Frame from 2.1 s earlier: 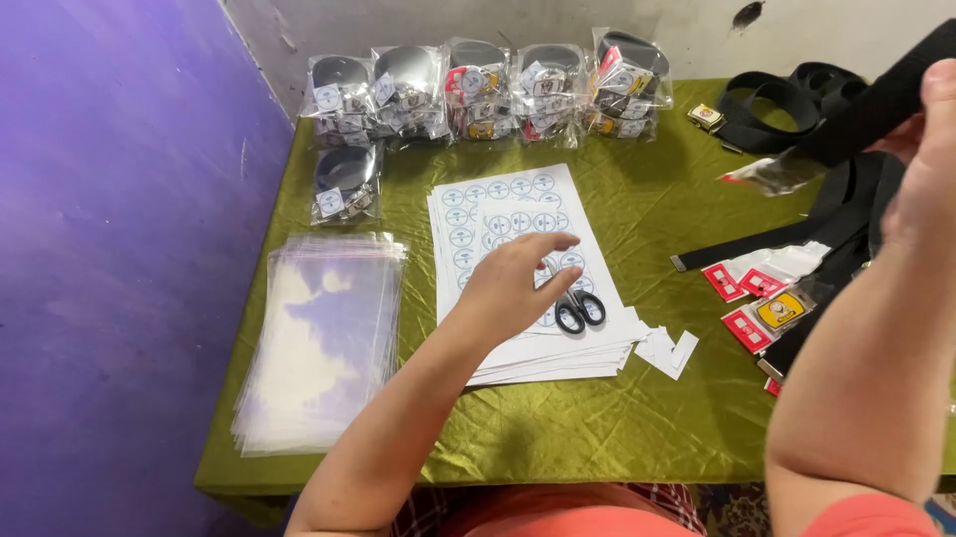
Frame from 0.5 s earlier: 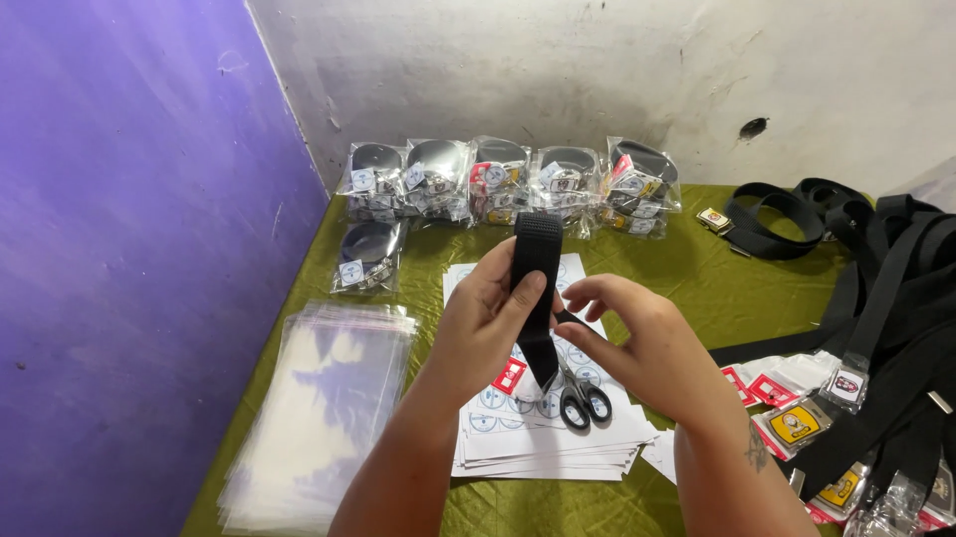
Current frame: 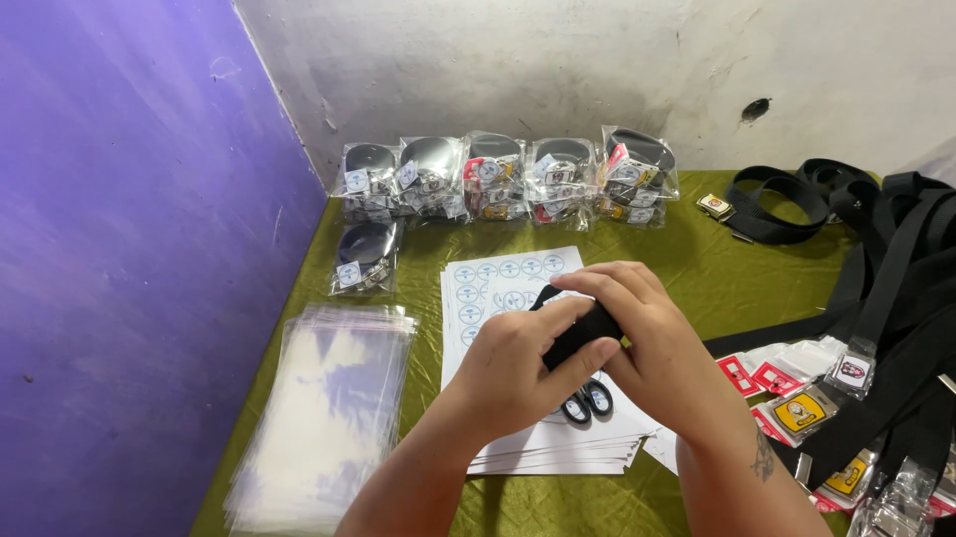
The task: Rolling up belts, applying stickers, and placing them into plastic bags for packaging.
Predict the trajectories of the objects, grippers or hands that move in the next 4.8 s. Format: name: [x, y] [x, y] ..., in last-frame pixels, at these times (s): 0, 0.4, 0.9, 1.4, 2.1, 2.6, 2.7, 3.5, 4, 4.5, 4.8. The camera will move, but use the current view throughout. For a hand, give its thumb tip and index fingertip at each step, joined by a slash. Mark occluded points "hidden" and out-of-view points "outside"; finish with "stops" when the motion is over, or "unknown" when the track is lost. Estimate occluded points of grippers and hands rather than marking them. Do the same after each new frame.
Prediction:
black webbing belt with tagged buckle: [580, 328] [572, 296] [518, 194] [644, 219] [569, 255] [546, 180] [559, 201] [559, 270] [603, 272] [572, 256] [539, 241]
left hand: [605, 339]/[597, 327] [558, 296]/[573, 285] [424, 237]/[437, 215] [558, 309]/[518, 285] [520, 291]/[520, 251] [446, 244]/[357, 183] [488, 266]/[396, 176] [573, 293]/[560, 258] [573, 324]/[576, 268] [542, 296]/[539, 270] [513, 281]/[500, 261]
right hand: [597, 324]/[558, 283] [609, 288]/[587, 266] [667, 255]/[668, 262] [764, 211]/[767, 194] [641, 242]/[618, 230] [698, 211]/[662, 229] [704, 209]/[666, 228] [598, 282]/[596, 291] [625, 246]/[615, 252] [606, 254]/[607, 244] [598, 256]/[630, 217]

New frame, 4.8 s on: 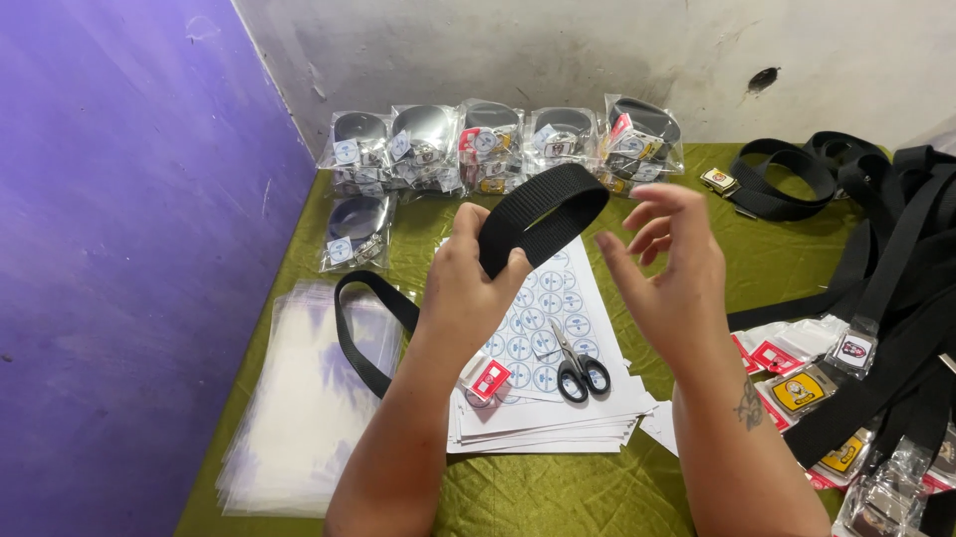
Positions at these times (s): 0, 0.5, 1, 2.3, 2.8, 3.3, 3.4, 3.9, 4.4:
black webbing belt with tagged buckle: [541, 216] [549, 245] [568, 246] [559, 251] [571, 256] [582, 260] [583, 260] [581, 250] [571, 263]
left hand: [513, 259]/[499, 238] [553, 271]/[535, 245] [559, 254]/[559, 230] [556, 269]/[555, 230] [569, 274]/[560, 225] [578, 280]/[576, 265] [578, 281]/[576, 266] [576, 269]/[570, 262] [575, 271]/[567, 273]
right hand: [604, 232]/[639, 191] [562, 279]/[562, 267] [600, 250]/[593, 264] [579, 255]/[587, 232] [598, 243]/[603, 241] [607, 252]/[611, 267] [606, 254]/[610, 271] [610, 231]/[622, 234] [596, 250]/[611, 201]

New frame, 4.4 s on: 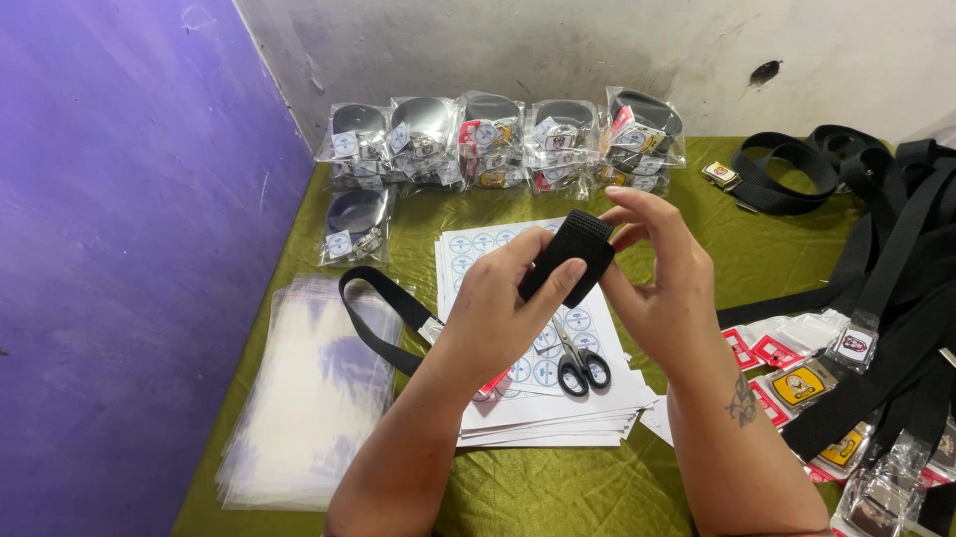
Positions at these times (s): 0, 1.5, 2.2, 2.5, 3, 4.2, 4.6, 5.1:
black webbing belt with tagged buckle: [572, 257] [566, 271] [562, 276] [560, 276] [555, 262] [588, 203] [584, 225] [566, 262]
left hand: [576, 264]/[567, 267] [540, 275]/[575, 238] [551, 282]/[581, 243] [559, 294]/[572, 237] [548, 281]/[555, 223] [558, 251]/[542, 195] [558, 247]/[554, 199] [547, 264]/[548, 231]
right hand: [597, 244]/[612, 194] [562, 322]/[569, 271] [542, 324]/[555, 267] [544, 327]/[550, 270] [564, 293]/[567, 246] [593, 235]/[599, 212] [554, 246]/[555, 232] [573, 264]/[579, 228]

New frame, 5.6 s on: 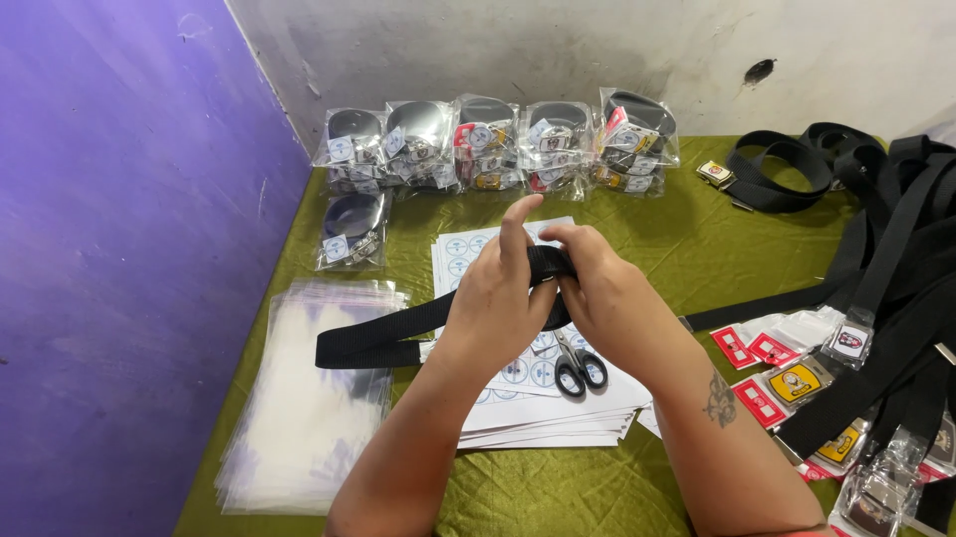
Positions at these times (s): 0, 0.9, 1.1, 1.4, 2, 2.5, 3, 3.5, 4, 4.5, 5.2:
black webbing belt with tagged buckle: [548, 276] [559, 237] [549, 244] [553, 267] [560, 254] [576, 226] [560, 237] [558, 262] [577, 238] [565, 231] [566, 251]
left hand: [543, 282]/[536, 201] [554, 247]/[540, 191] [544, 239]/[535, 191] [571, 266]/[553, 212] [565, 267]/[542, 205] [552, 253]/[544, 214] [533, 258]/[531, 220] [540, 273]/[541, 233] [588, 285]/[544, 194] [557, 260]/[535, 216] [549, 273]/[545, 205]
right hand: [562, 278]/[543, 230] [587, 242]/[581, 203] [553, 263]/[552, 232] [552, 278]/[545, 235] [584, 242]/[566, 213] [602, 219]/[590, 204] [548, 260]/[560, 226] [578, 257]/[563, 230] [611, 222]/[597, 208] [590, 225]/[578, 216] [597, 229]/[585, 207]

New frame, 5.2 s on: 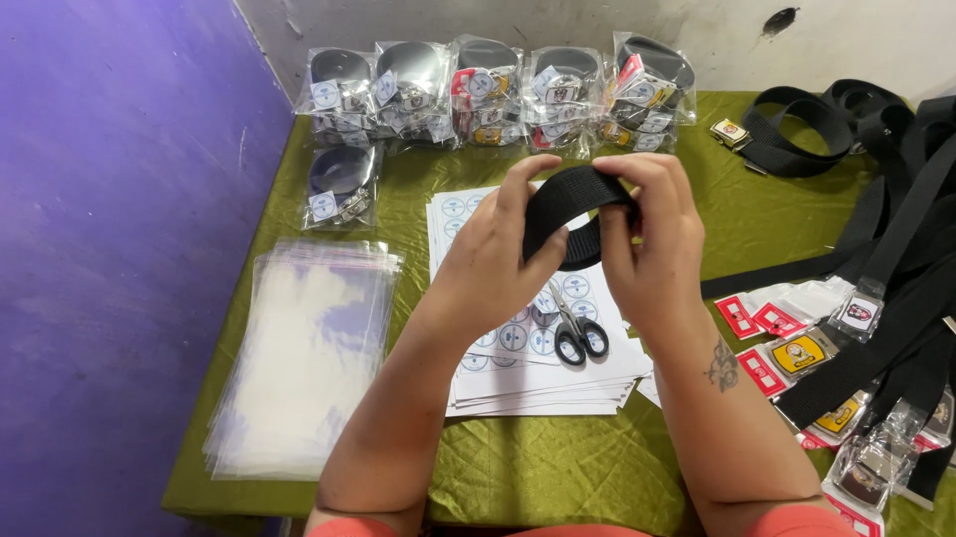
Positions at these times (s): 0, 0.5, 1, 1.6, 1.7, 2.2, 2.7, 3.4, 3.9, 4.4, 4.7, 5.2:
black webbing belt with tagged buckle: [578, 212] [578, 193] [568, 226] [610, 202] [605, 202] [582, 185] [565, 225] [608, 261] [609, 262] [610, 258] [612, 258] [628, 248]
clear plastic bag: hidden hidden hidden hidden hidden hidden hidden [309, 354] [305, 350] [303, 350] [313, 345] [453, 322]
left hand: [558, 235]/[558, 159] [563, 225]/[558, 158] [557, 243]/[558, 161] [585, 237]/[589, 156] [582, 226]/[584, 155] [564, 228]/[564, 192] [556, 268]/[563, 242] [444, 283]/[412, 245] [392, 277]/[378, 273] [370, 285]/[363, 285] [356, 266]/[351, 268] [531, 330]/[533, 326]
right hand: [614, 187]/[603, 162] [611, 189]/[609, 156] [591, 214]/[569, 182] [607, 194]/[590, 190] [606, 194]/[582, 189] [596, 187]/[571, 160] [578, 277]/[567, 218] [607, 293]/[608, 270] [604, 301]/[610, 275] [598, 297]/[603, 265] [599, 296]/[604, 266] [623, 268]/[630, 255]

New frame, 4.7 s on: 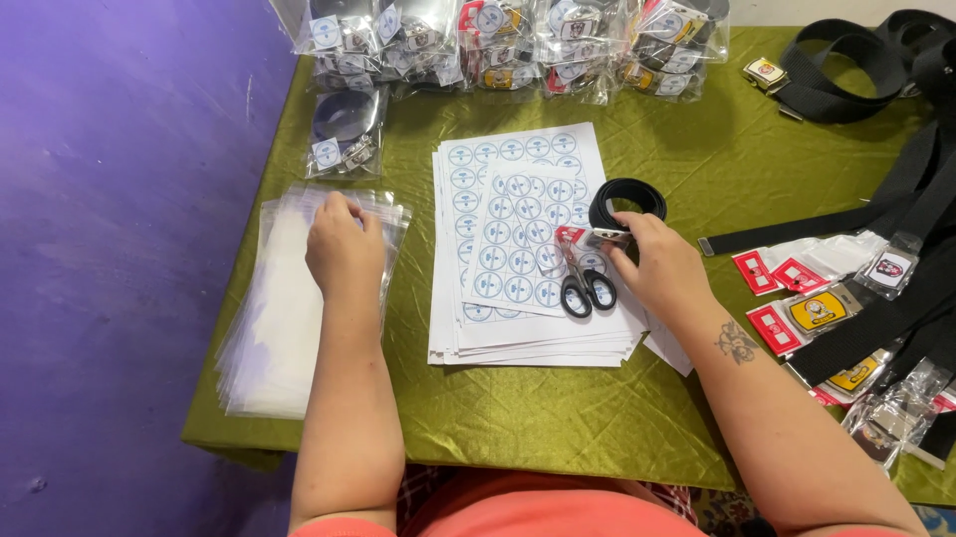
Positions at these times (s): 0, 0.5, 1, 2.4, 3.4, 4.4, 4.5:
black webbing belt with tagged buckle: [624, 212] [642, 201] [569, 232] [611, 228] [614, 231] [616, 228] [620, 225]
clear plastic bag: [317, 295] [454, 274] [455, 283] [457, 276] [472, 241] [468, 216] [474, 205]
left hand: [360, 218]/[354, 220] [536, 284]/[538, 281] [538, 247]/[551, 244] [548, 278]/[531, 239] [506, 256]/[509, 248] [516, 261]/[513, 260] [518, 261]/[516, 263]
right hand: [609, 251]/[616, 220] [635, 222]/[644, 209] [567, 271]/[576, 246] [595, 263]/[622, 189] [589, 262]/[618, 194] [592, 258]/[624, 191] [595, 254]/[627, 188]

